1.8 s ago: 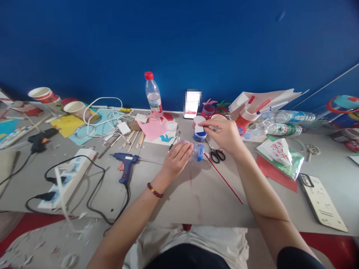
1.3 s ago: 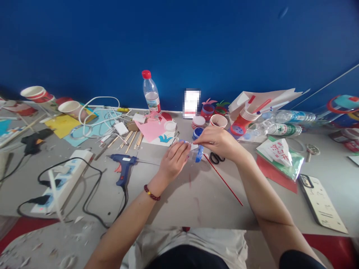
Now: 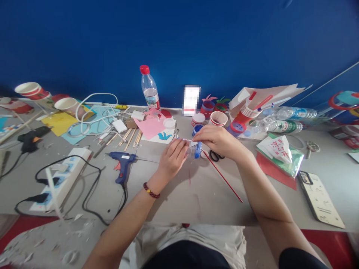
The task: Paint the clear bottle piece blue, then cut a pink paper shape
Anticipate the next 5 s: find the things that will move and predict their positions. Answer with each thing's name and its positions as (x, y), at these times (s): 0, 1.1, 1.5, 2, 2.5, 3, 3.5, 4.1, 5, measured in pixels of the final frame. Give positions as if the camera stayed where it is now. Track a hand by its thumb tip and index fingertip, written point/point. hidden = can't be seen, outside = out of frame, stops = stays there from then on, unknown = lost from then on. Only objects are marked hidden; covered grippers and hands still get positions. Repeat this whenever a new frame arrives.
clear bottle piece with blue painted ends: (192, 149) (192, 150) (192, 150) (192, 151) (185, 142) (168, 132) stops
small white and brown cardboard scrap: (194, 143) (195, 146) (195, 144) (195, 147) (205, 126) (186, 154) (186, 159) (196, 169) (189, 154)
left hand: (186, 153)/(191, 142) (187, 153)/(191, 142) (187, 153)/(190, 143) (188, 153)/(192, 143) (185, 150)/(181, 138) (172, 139)/(163, 134) (174, 139)/(163, 134) stops
right hand: (200, 137)/(192, 144) (202, 140)/(194, 147) (205, 138)/(195, 146) (203, 139)/(194, 147) (213, 124)/(201, 129) (191, 154)/(185, 154) (192, 159)/(185, 161) (201, 166)/(196, 172) (195, 154)/(189, 155)

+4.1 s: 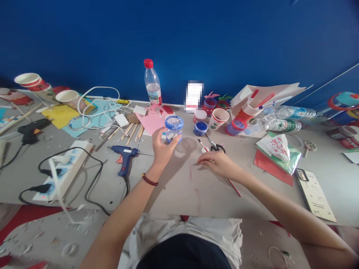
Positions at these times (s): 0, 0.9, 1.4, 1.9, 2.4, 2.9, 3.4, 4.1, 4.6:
small white and brown cardboard scrap: (197, 164) (190, 150) (187, 153) (191, 165) (189, 152) (192, 166) (202, 169) (188, 163) (208, 179)
right hand: (202, 161)/(197, 167) (196, 150)/(190, 150) (193, 154)/(188, 157) (198, 167)/(194, 173) (195, 152)/(188, 153) (199, 169)/(195, 173) (209, 165)/(205, 172) (195, 164)/(191, 169) (217, 179)/(210, 185)

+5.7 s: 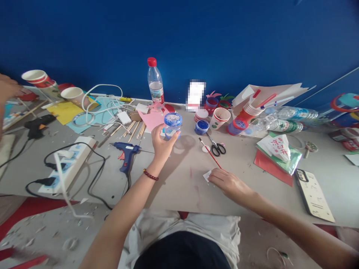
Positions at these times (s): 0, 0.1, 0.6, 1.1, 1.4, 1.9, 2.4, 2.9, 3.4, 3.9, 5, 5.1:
clear bottle piece with blue painted ends: (172, 126) (172, 125) (174, 126) (175, 127) (175, 127) (181, 131) (176, 130) (169, 127) (170, 127) (173, 128) (180, 133) (180, 133)
small white and brown cardboard scrap: (208, 176) (209, 179) (214, 176) (285, 153) hidden hidden hidden hidden hidden hidden hidden hidden
small red paper scrap: (170, 108) (170, 108) (170, 108) (170, 108) (170, 108) (170, 108) (170, 108) (170, 108) (167, 106) (167, 106) (194, 128) (194, 128)
left hand: (177, 132)/(167, 126) (177, 132)/(167, 126) (178, 133)/(168, 127) (179, 134)/(169, 127) (180, 134)/(170, 128) (184, 138)/(175, 130) (182, 137)/(173, 131) (174, 133)/(169, 131) (175, 132)/(169, 130) (177, 133)/(171, 130) (178, 135)/(184, 129) (177, 134)/(184, 129)
right hand: (215, 178)/(207, 183) (216, 178)/(210, 185) (219, 173)/(217, 174) (291, 153)/(293, 154) (289, 151)/(285, 149) (282, 143)/(277, 139) unknown

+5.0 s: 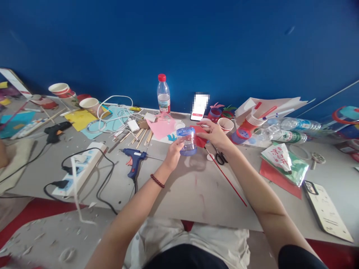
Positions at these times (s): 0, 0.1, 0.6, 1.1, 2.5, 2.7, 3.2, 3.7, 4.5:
small red paper scrap: (200, 137) (200, 137) (196, 135) (190, 136) (189, 137) (190, 137) (190, 137) (192, 137) (199, 135)
right hand: (196, 133)/(196, 124) (195, 132)/(194, 126) (194, 134)/(189, 128) (191, 138)/(189, 126) (192, 139)/(188, 125) (192, 139)/(189, 125) (192, 139)/(190, 125) (194, 140)/(191, 128) (199, 134)/(196, 130)

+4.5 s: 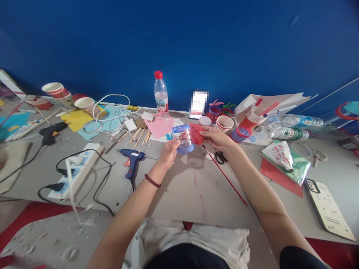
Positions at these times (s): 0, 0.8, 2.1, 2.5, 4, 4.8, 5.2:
clear bottle piece with blue painted ends: (183, 139) (190, 142) (173, 131) (174, 131) (181, 135) (202, 150) (205, 154)
small red paper scrap: (197, 134) (209, 140) (194, 146) hidden (217, 189) (231, 147) (223, 137)
left hand: (182, 140)/(186, 138) (191, 148)/(189, 136) (177, 138)/(167, 133) (178, 137)/(169, 133) (184, 141)/(175, 134) (198, 155)/(201, 144) (196, 158)/(205, 151)
right hand: (197, 133)/(194, 129) (211, 134)/(204, 133) (201, 146)/(196, 140) unknown

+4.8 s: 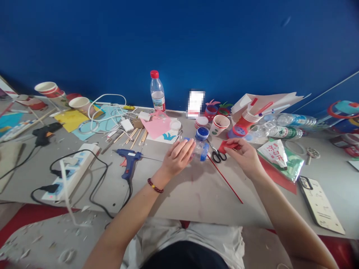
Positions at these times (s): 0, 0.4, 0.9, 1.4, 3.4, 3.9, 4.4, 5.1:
clear bottle piece with blue painted ends: (198, 149) (201, 154) (196, 149) (196, 150) (192, 148) (191, 147) (190, 145) (188, 144)
small red paper scrap: (227, 146) (219, 136) (206, 137) hidden (273, 144) hidden hidden hidden
white tissue pack with red lettering: (274, 152) (274, 152) (274, 152) (274, 152) (264, 164) (252, 166) (253, 159) (255, 149)
left hand: (195, 155)/(197, 144) (193, 157)/(201, 151) (191, 153)/(195, 144) (189, 153)/(196, 145) (192, 154)/(187, 143) (191, 153)/(186, 143) (191, 152)/(185, 141) (190, 151)/(183, 141)
right hand: (226, 147)/(227, 145) (225, 139)/(219, 142) (211, 138)/(200, 139) (205, 144)/(194, 145) (274, 146)/(266, 139) (255, 165)/(254, 159) unknown

